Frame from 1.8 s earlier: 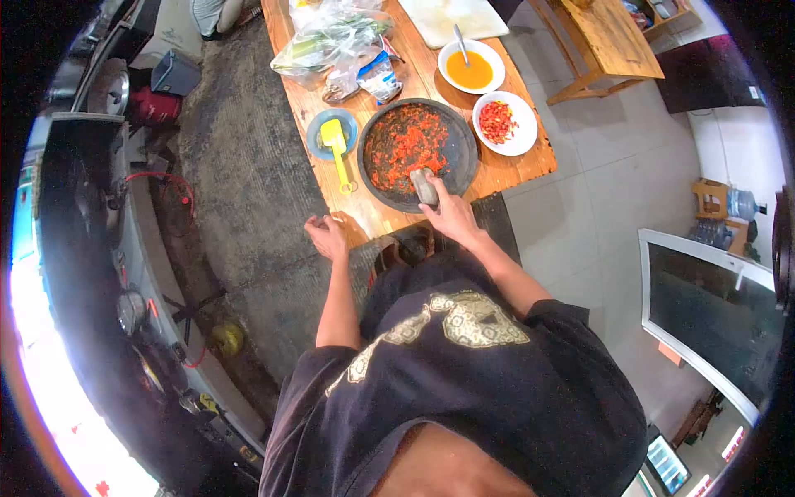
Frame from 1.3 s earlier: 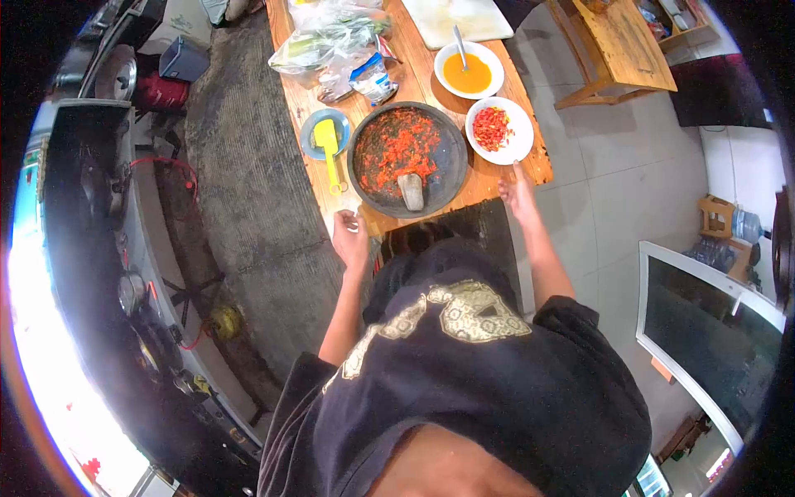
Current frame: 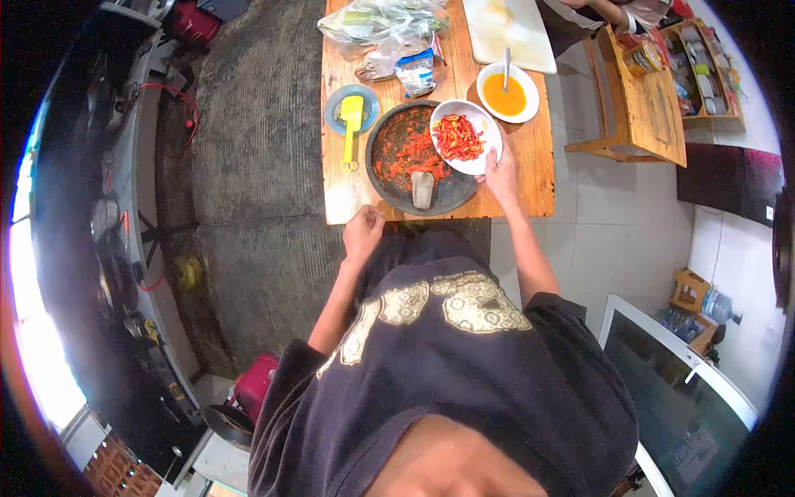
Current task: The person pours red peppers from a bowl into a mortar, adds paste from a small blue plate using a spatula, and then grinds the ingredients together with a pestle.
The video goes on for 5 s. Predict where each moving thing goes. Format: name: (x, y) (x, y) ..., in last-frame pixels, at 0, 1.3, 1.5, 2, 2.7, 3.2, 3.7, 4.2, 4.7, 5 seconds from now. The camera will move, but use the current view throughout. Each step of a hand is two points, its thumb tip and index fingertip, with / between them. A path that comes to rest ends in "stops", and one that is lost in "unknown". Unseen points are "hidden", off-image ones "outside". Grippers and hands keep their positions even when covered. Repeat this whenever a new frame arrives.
white bowl of chopped red peppers: (466, 137) (481, 131) (512, 149) (533, 167) (524, 160) stops
left hand: (380, 214)/(375, 214) (375, 217)/(371, 215) (374, 219)/(370, 218) (365, 208)/(362, 207) (348, 153)/(337, 153) (334, 159)/(330, 159) (332, 158)/(328, 159) (331, 165)/(332, 162) (332, 121)/(335, 123) (331, 127)/(334, 129)
right hand: (492, 147)/(496, 125) (499, 149)/(490, 148) (520, 171)/(511, 167) (535, 189)/(530, 181) (544, 196)/(551, 201) (531, 202)/(540, 198) (354, 162)/(361, 153) (345, 152)/(346, 154) (345, 152)/(352, 139) (349, 160)/(356, 146)

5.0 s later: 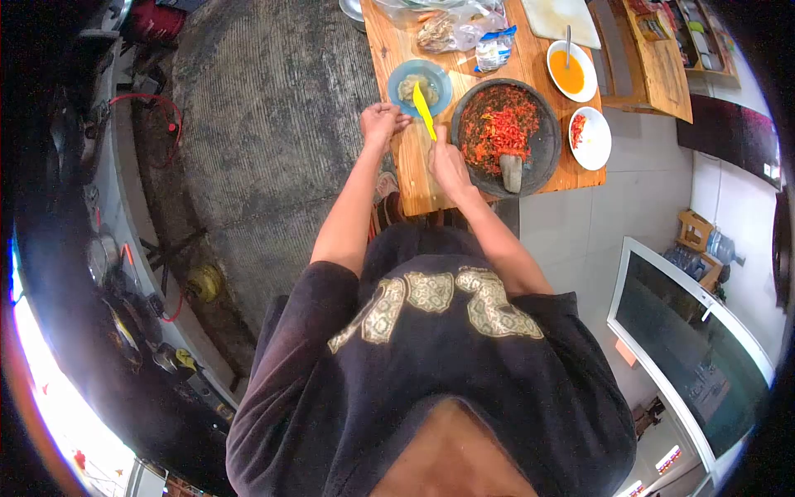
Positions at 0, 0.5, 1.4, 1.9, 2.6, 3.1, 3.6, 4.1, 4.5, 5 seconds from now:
yellow spatula: (425, 113) (425, 113) (423, 117) (434, 113) (443, 106) (433, 117) (431, 109) (410, 119) (424, 110) (424, 112)
left hand: (397, 107)/(398, 108) (394, 108)/(392, 109) (389, 92)/(392, 77) (372, 79)/(375, 68) (323, 101)/(372, 83) (331, 105)/(379, 87) (336, 104)/(387, 90) (341, 101)/(402, 91) (334, 101)/(390, 87) (384, 116)/(380, 116)

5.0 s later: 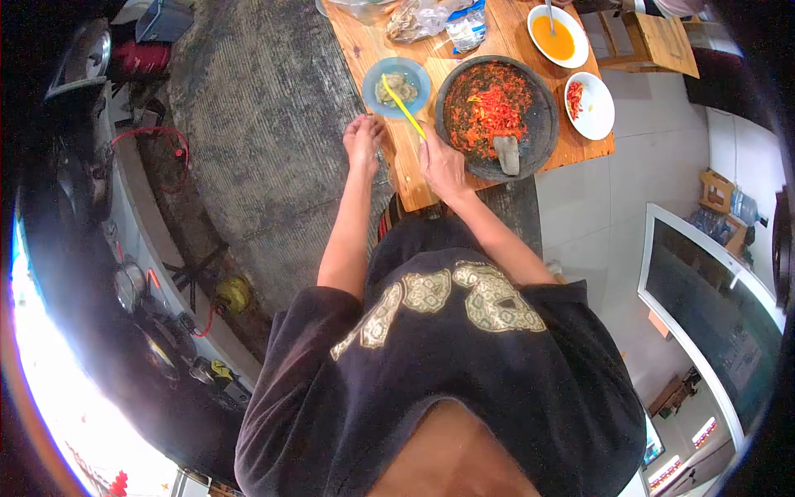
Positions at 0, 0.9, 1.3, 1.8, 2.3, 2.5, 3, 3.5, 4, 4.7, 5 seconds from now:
yellow spatula: (402, 107) (407, 119) (411, 124) (408, 127) (538, 132) (565, 134) (552, 105) (543, 89) (523, 78) (500, 84) (528, 108)
left hand: (368, 117)/(365, 116) (377, 114)/(374, 114) (378, 116)/(373, 115) (378, 116)/(374, 115) (382, 146)/(384, 146) (414, 171)/(413, 168) (447, 175)/(440, 169) (456, 176)/(446, 167) (456, 173)/(447, 161) (475, 172)/(453, 160) (474, 172)/(453, 160)
right hand: (422, 143)/(422, 122) (420, 153)/(426, 146) (427, 155)/(432, 149) (429, 158)/(434, 154) (547, 163)/(548, 156) (579, 153)/(580, 141) (562, 108)/(565, 106) (559, 97)/(562, 98) (543, 91)/(539, 83) (531, 81)/(518, 74) (558, 126)/(547, 111)

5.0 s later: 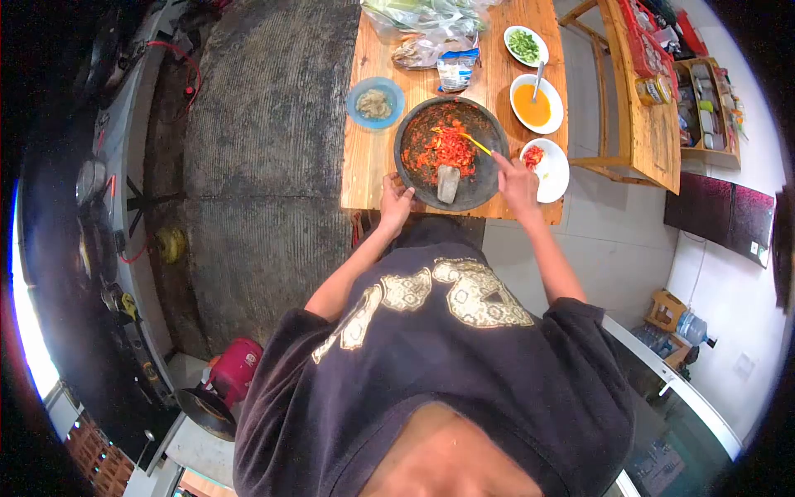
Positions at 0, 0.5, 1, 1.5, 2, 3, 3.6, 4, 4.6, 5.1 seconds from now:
yellow spatula: (478, 145) (497, 136) (488, 130) (479, 116) (479, 104) (481, 120) (454, 111) (415, 145) (420, 150) (422, 152)
left hand: (413, 190)/(399, 175) (411, 189)/(398, 174) (411, 188)/(397, 173) (411, 188)/(397, 173) (411, 188)/(398, 174) (411, 189)/(398, 174) (410, 188)/(399, 173) (410, 189)/(400, 174) (411, 190)/(402, 175) (436, 197)/(425, 195)
right hand: (501, 169)/(494, 152) (509, 157)/(509, 147) (503, 145)/(503, 136) (495, 128)/(492, 120) (497, 114)/(495, 104) (498, 128)/(497, 124) (471, 104)/(471, 103) (432, 135)/(431, 130) stops

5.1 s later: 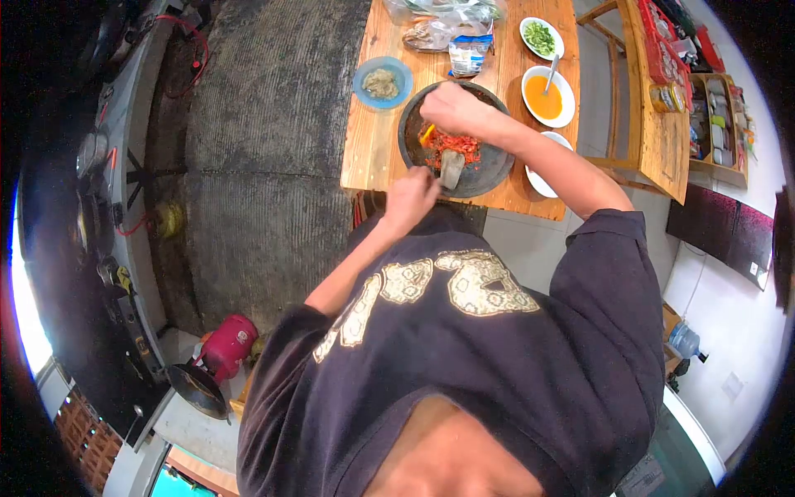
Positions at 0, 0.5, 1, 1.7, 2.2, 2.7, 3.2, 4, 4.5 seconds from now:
yellow spatula: (427, 134) (434, 132) (473, 114) (479, 160) (482, 151) (487, 139) (491, 139) (494, 137) (489, 128)
grey stone pestle: (451, 169) (453, 168) (448, 166) (411, 135) (410, 138) (418, 140) (428, 137) (432, 136) (437, 140)
left hand: (439, 181)/(427, 179) (463, 187)/(436, 177) (448, 175)/(430, 179) (407, 140)/(399, 150) (404, 146)/(398, 152) (416, 140)/(408, 149) (426, 138)/(416, 143) (426, 144)/(417, 133) (426, 148)/(425, 128)
right hand: (435, 117)/(437, 115) (446, 125)/(449, 122) (491, 124)/(488, 118) (498, 167)/(491, 157) (503, 155)/(494, 149) (508, 154)/(503, 142) (509, 153)/(505, 140) (515, 151)/(510, 140) (508, 143)/(504, 133)

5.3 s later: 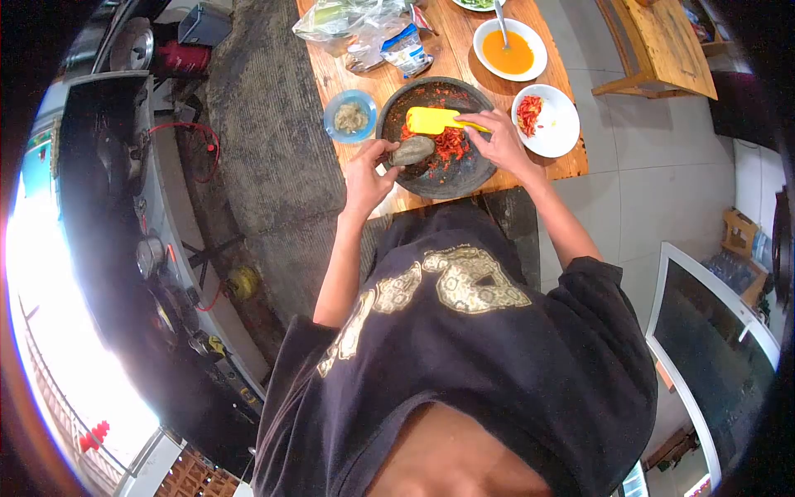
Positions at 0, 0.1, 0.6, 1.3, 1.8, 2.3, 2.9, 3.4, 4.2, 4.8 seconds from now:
yellow spatula: (442, 121) (445, 122) (442, 125) (436, 129) (440, 125) (446, 126) (453, 127) (454, 129) (454, 130) (462, 130)
left hand: (399, 167)/(395, 147) (399, 166)/(396, 146) (397, 170)/(406, 151) (397, 173)/(419, 161) (402, 172)/(420, 163) (401, 176)/(418, 167) (394, 171)/(416, 158) (393, 169)/(405, 157) (405, 172)/(391, 157) (398, 163)/(392, 168)

